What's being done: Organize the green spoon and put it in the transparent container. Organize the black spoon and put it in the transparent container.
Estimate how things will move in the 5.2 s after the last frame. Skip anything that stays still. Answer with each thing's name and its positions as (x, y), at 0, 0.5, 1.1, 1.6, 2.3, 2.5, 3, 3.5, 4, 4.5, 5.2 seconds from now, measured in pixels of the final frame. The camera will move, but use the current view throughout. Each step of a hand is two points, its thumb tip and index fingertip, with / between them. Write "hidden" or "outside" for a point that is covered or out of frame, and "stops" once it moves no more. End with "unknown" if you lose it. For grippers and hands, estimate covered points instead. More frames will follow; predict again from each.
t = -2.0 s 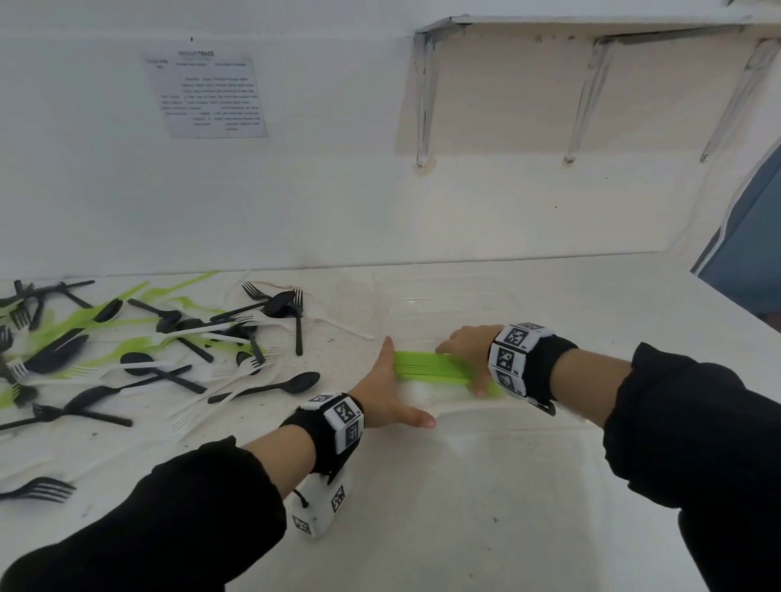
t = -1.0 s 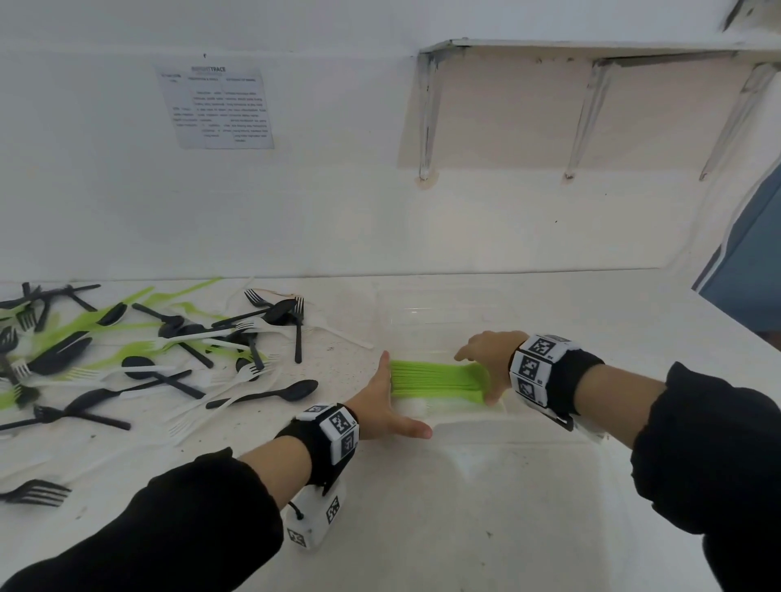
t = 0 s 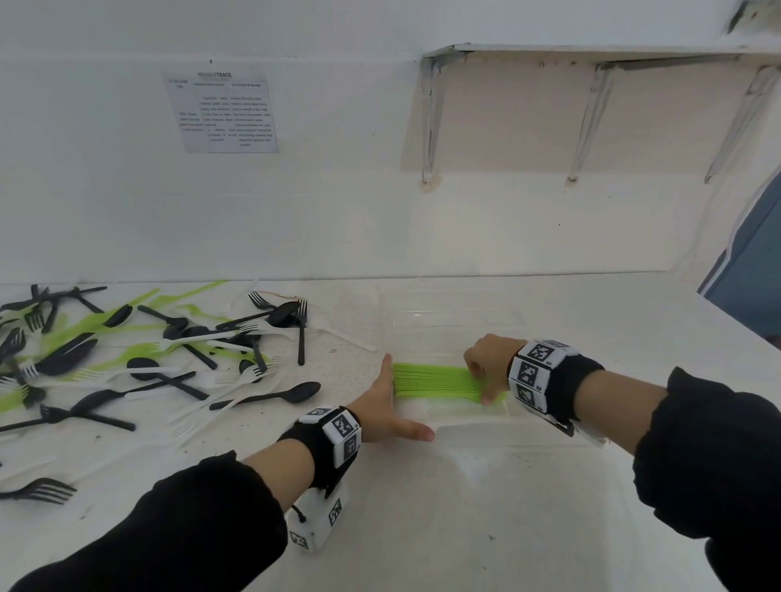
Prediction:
bunch of black plastic spoons: hidden hidden hidden hidden (279, 312) (280, 315) (254, 289) (185, 285) (166, 298) (140, 299) (157, 307)
black plastic spoon: (279, 394) (279, 394) (279, 394) (279, 394) (267, 387) (299, 341) (300, 282) (255, 293) (252, 284) (271, 317) (269, 317)
left hand: (432, 432)/(383, 354) (433, 432)/(383, 354) (421, 415)/(375, 352) (209, 331)/(221, 325) (268, 312)/(267, 322) (270, 323)/(268, 326) (247, 293)/(246, 299) (189, 297)/(190, 297) (164, 307)/(181, 313) (147, 311)/(161, 314) (159, 317)/(169, 326)
right hand: (480, 403)/(479, 381) (483, 412)/(467, 370) (440, 354)/(445, 347) (279, 378)/(286, 368) (269, 362)/(296, 353) (289, 350)/(301, 336) (300, 293)/(306, 285) (252, 302)/(259, 303) (256, 299)/(269, 282) (270, 337)/(288, 331) (264, 333)/(283, 328)

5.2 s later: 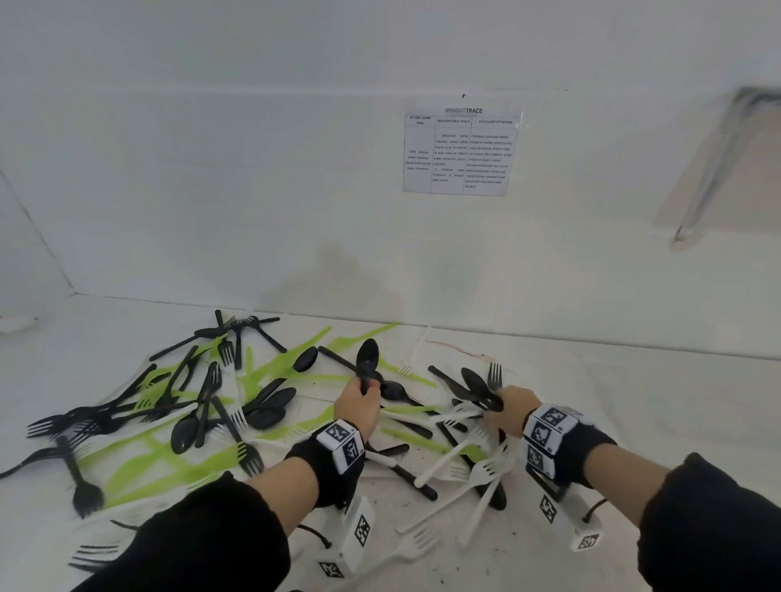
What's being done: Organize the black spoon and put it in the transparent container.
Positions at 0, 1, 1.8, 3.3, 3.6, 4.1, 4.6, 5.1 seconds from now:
bunch of black plastic spoons: (367, 365) (387, 371) (455, 417) (368, 399) (357, 389) (355, 393) (362, 409) (359, 408)
black plastic spoon: (481, 388) (486, 384) (532, 376) (375, 381) hidden hidden hidden hidden
left hand: (372, 379)/(375, 387) (389, 387)/(396, 399) (445, 410)/(444, 408) (370, 395)/(391, 395) (359, 390)/(375, 393) (363, 397)/(369, 391) (362, 406)/(374, 400) (359, 401)/(371, 398)
right hand: (481, 411)/(494, 403) (510, 404)/(511, 405) (534, 391)/(535, 400) (376, 402)/(372, 393) (371, 400)/(370, 379) (372, 390)/(374, 372) (366, 402)/(364, 398) (359, 402)/(353, 400)

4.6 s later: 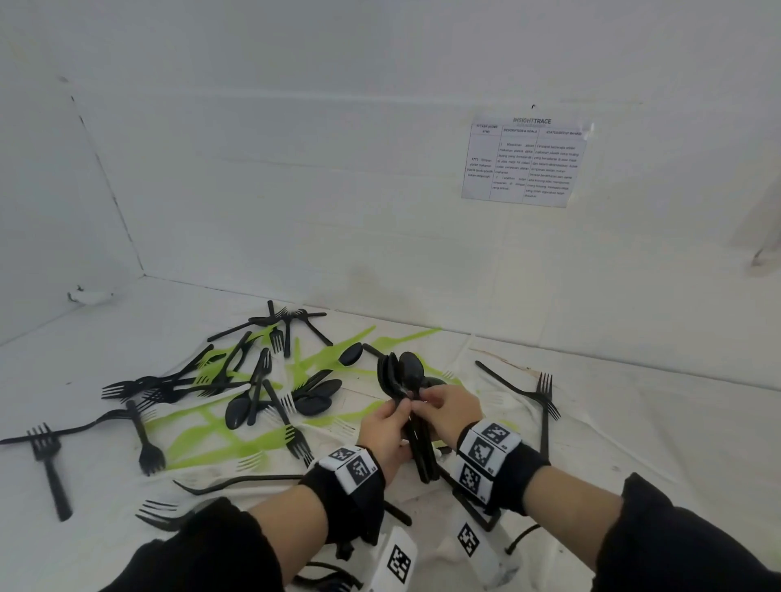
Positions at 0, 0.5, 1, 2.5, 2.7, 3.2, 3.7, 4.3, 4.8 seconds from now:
bunch of black plastic spoons: (409, 405) (406, 405) (370, 404) (373, 399) (380, 398) (365, 411) (378, 411) (345, 427) (322, 462)
black plastic spoon: hidden hidden (413, 381) (382, 362) (381, 385) hidden hidden hidden hidden
few black plastic spoons: hidden hidden hidden hidden hidden (423, 398) (435, 399) (428, 415) (375, 422)
left hand: (409, 403)/(421, 398) (407, 398)/(418, 396) (379, 396)/(384, 391) (379, 389)/(387, 388) (382, 387)/(393, 386) (372, 399)/(379, 399) (383, 400)/(391, 405) (350, 411)/(354, 409) (326, 442)/(335, 447)
right hand: (414, 399)/(410, 395) (406, 399)/(400, 396) (417, 392)/(408, 375) (400, 369)/(391, 367) (387, 387)/(380, 384) (422, 384)/(414, 385) (437, 418)/(445, 422) (447, 437)/(444, 433) (384, 458)/(395, 432)

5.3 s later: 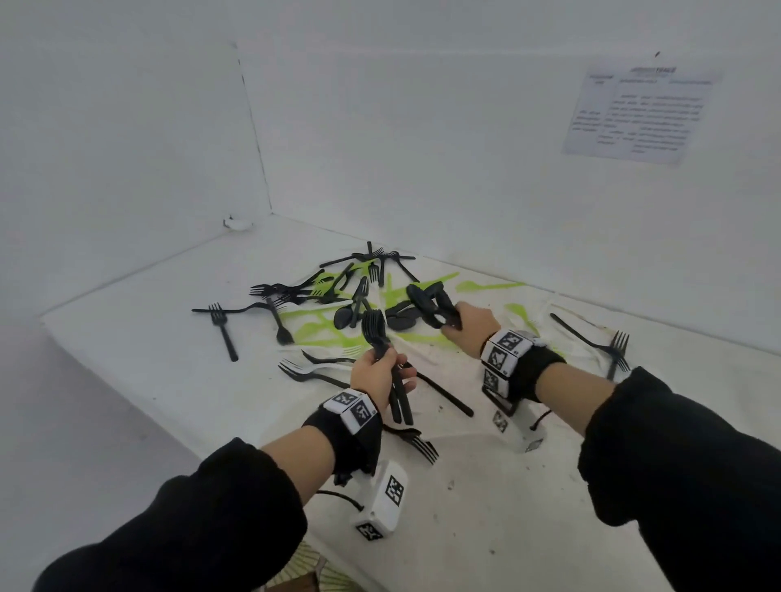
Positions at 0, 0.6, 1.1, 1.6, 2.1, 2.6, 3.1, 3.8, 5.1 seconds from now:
bunch of black plastic spoons: (386, 360) (370, 325) (356, 318) (338, 317) (336, 319) (347, 321) (355, 328) (357, 338) (323, 312)
few black plastic spoons: (436, 306) (393, 297) (374, 301) (352, 295) hidden hidden hidden hidden hidden
left hand: (391, 351)/(397, 352) (372, 321)/(381, 319) (355, 321)/(364, 320) (340, 324)/(349, 318) (334, 314)/(351, 318) (346, 316)/(359, 317) (356, 323)/(369, 319) (349, 334)/(366, 333) (328, 301)/(333, 299)
right hand: (442, 325)/(452, 320) (380, 311)/(379, 311) (358, 309)/(367, 311) (336, 308)/(336, 307) (334, 311)/(334, 307) (353, 319)/(352, 319) (361, 324)/(364, 312) (353, 327)/(361, 319) (405, 311)/(408, 321)

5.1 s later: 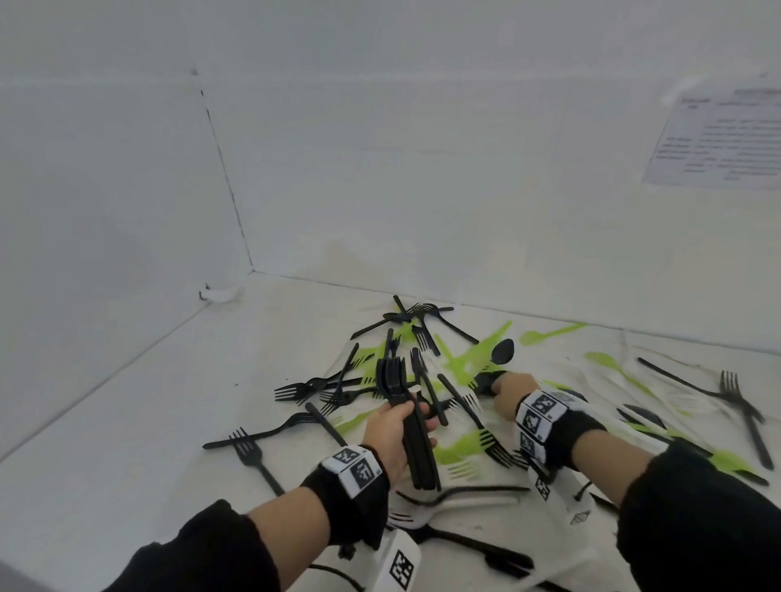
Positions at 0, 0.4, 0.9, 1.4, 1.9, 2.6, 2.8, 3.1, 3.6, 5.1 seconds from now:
bunch of black plastic spoons: (409, 421) (407, 418) (407, 417) (415, 416) (444, 410) (469, 432) (470, 437) (477, 440) (470, 448) (376, 437)
pair of black plastic spoons: (489, 382) (488, 359) (494, 345) (500, 331) (484, 372) (485, 404) (478, 412) (482, 410) hidden hidden
left hand: (409, 403)/(419, 401) (410, 407)/(419, 400) (410, 403)/(417, 399) (421, 402)/(427, 402) (448, 397)/(452, 394) (471, 412)/(481, 407) (469, 419)/(478, 414) (479, 426)/(488, 415) (474, 440)/(483, 428) (366, 425)/(388, 413)
right hand: (498, 392)/(498, 402) (473, 365)/(491, 386) unknown

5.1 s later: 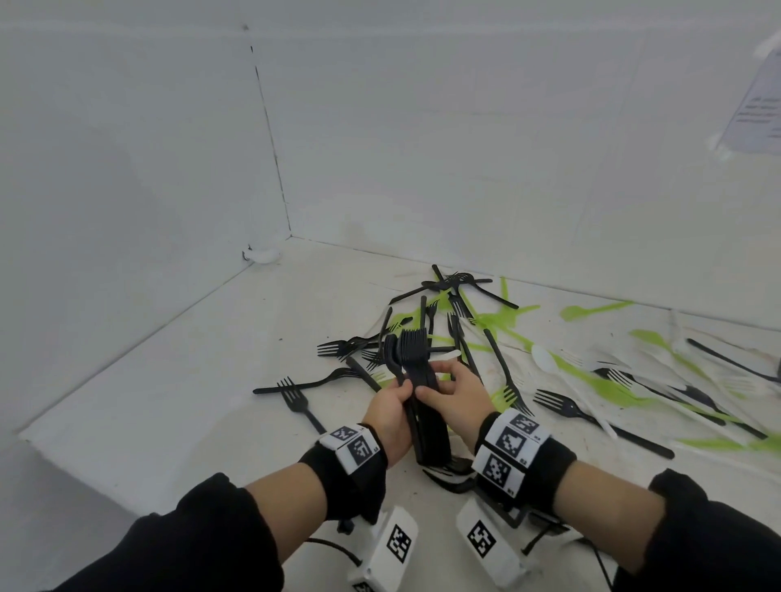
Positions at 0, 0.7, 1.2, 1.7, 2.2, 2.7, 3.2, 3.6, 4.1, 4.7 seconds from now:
bunch of black plastic spoons: (420, 393) (386, 388) (355, 401) (331, 404) (312, 428) (287, 450) (307, 436) (367, 399) (387, 385) (396, 374)
black plastic utensil: hidden (461, 371) (464, 375) (444, 351) hidden hidden hidden hidden hidden hidden
black plastic spoon: hidden hidden hidden hidden (385, 384) (351, 402) (367, 361) (365, 358) hidden hidden
left hand: (410, 381)/(432, 372) (390, 369)/(405, 364) (363, 379)/(371, 387) (336, 384)/(343, 387) (316, 408)/(320, 408) (291, 428)/(295, 428) (310, 413)/(316, 414) (376, 384)/(381, 370) (403, 372)/(400, 369) (414, 361)/(406, 362)
right hand: (415, 391)/(422, 369) (388, 385)/(381, 363) (468, 367)/(454, 361) (455, 341)/(445, 340) (400, 442)/(407, 402) (337, 421)/(338, 409) (379, 361)/(377, 369) (382, 366)/(369, 354) (414, 344)/(406, 347) (428, 286)/(421, 274)

